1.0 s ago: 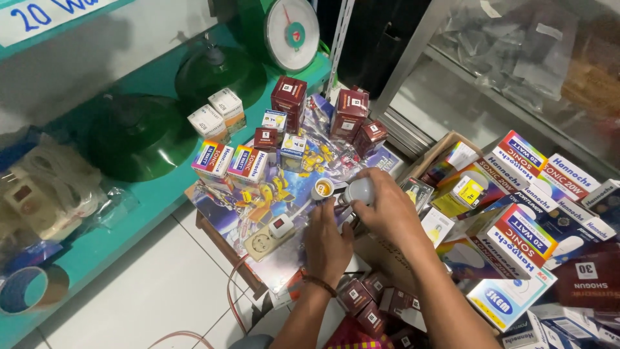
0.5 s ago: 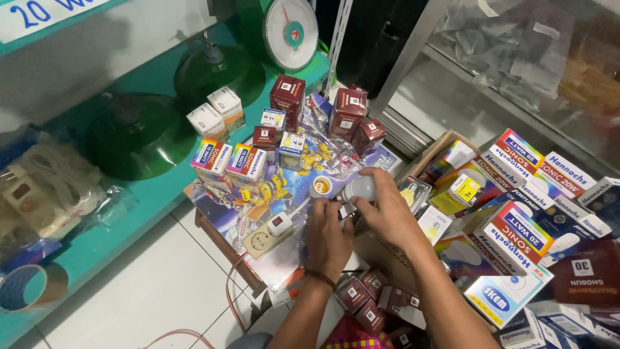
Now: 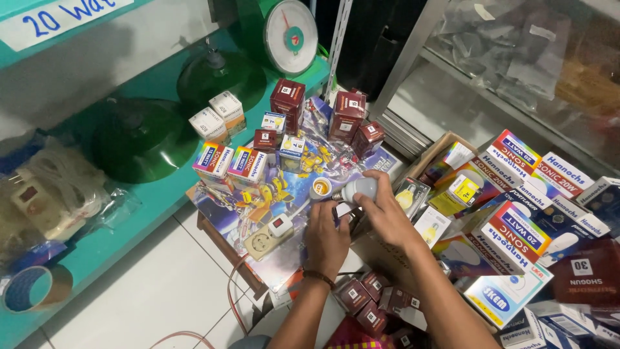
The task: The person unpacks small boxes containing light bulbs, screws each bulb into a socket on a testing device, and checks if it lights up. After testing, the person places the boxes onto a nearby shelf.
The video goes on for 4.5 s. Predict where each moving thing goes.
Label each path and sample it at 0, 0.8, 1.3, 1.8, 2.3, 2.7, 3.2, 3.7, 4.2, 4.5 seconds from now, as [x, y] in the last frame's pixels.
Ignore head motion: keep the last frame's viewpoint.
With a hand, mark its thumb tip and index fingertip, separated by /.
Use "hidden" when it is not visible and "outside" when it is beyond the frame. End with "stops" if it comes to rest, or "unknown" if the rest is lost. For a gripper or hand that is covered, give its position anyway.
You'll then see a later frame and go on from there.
white LED light bulb: [360, 190] [347, 199] [342, 202] [330, 204] hidden hidden hidden hidden hidden hidden
small maroon 5-watt bulb box: [342, 212] [337, 220] [334, 218] [329, 218] [336, 209] [329, 214] [329, 207] [329, 208] [343, 206] [354, 199]
left hand: [346, 217]/[336, 204] [345, 221]/[342, 221] [345, 216]/[327, 199] [337, 214]/[324, 201] [342, 222]/[327, 198] [337, 217]/[320, 200] [328, 216]/[318, 202] [328, 222]/[318, 203] [328, 230]/[322, 202] [336, 223]/[338, 199]
right hand: [356, 194]/[361, 174] [347, 212]/[342, 185] [344, 216]/[343, 191] [334, 213]/[334, 204] [337, 210]/[352, 176] [334, 211]/[330, 191] [326, 217]/[328, 195] [325, 218]/[334, 185] [344, 221]/[353, 191] [361, 214]/[364, 179]

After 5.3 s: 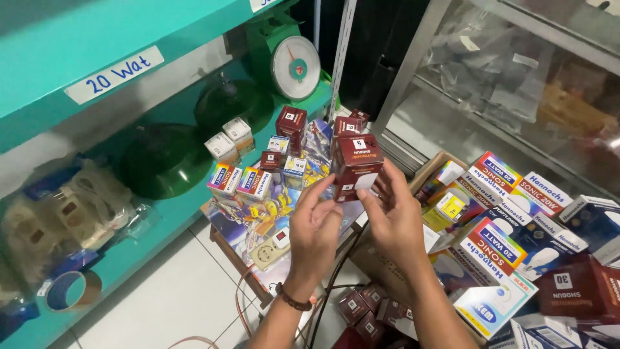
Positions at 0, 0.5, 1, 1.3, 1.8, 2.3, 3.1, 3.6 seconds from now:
small maroon 5-watt bulb box: [356, 167] outside hidden hidden hidden hidden hidden hidden
left hand: [338, 208]/[336, 176] [319, 83]/[300, 30] unknown
right hand: [361, 192]/[376, 155] [375, 57]/outside unknown

